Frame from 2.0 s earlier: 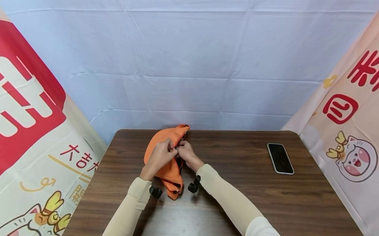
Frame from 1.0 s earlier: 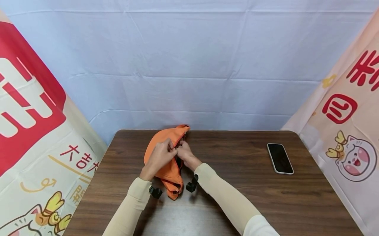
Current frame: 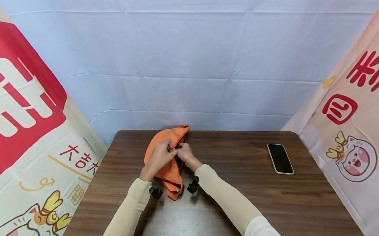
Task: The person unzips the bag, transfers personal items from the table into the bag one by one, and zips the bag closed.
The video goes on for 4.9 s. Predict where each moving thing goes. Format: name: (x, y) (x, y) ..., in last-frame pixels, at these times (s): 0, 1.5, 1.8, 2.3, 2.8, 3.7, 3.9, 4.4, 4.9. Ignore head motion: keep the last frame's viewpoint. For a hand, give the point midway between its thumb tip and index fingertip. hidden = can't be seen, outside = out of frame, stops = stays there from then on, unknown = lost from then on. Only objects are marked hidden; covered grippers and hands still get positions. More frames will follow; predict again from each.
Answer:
right hand: (180, 150) (181, 150) (181, 149) (182, 149) (184, 148) (189, 146) (191, 146) (195, 145) (198, 144)

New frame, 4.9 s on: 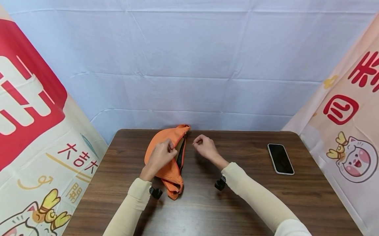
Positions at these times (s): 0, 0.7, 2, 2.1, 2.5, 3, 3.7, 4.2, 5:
right hand: (198, 144) (204, 142) (216, 141) (217, 141) (221, 138) (225, 138) (230, 138) (234, 138) (240, 137)

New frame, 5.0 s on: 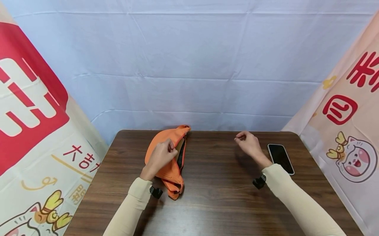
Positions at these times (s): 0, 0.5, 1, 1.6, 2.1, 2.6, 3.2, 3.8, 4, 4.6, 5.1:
right hand: (240, 138) (244, 138) (248, 137) (252, 138) (255, 138) (259, 138) (265, 138) (267, 139) (268, 140) (272, 141) (274, 143)

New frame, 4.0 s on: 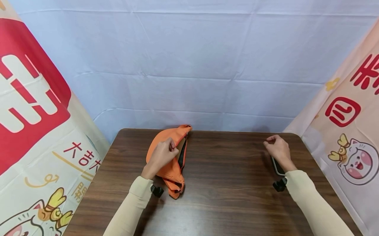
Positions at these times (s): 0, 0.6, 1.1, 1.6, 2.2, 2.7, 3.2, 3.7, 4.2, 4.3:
right hand: (270, 140) (274, 142) (276, 144) (278, 145) (282, 147) (284, 149) (285, 151) (287, 153) (286, 157) (287, 157)

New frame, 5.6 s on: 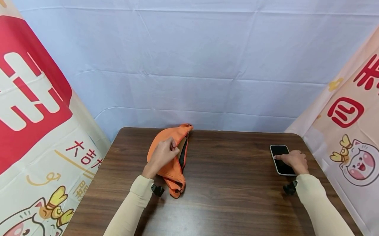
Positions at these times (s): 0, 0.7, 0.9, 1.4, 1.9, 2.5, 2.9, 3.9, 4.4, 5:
black smartphone in pale case: (284, 161) (283, 160) (284, 159) (283, 159) (283, 158) (282, 158) (281, 157) (279, 157) (279, 156) (276, 154)
right hand: (291, 156) (293, 155) (290, 157) (289, 156) (286, 156) (286, 155) (285, 154) (283, 154) (282, 154) (280, 152)

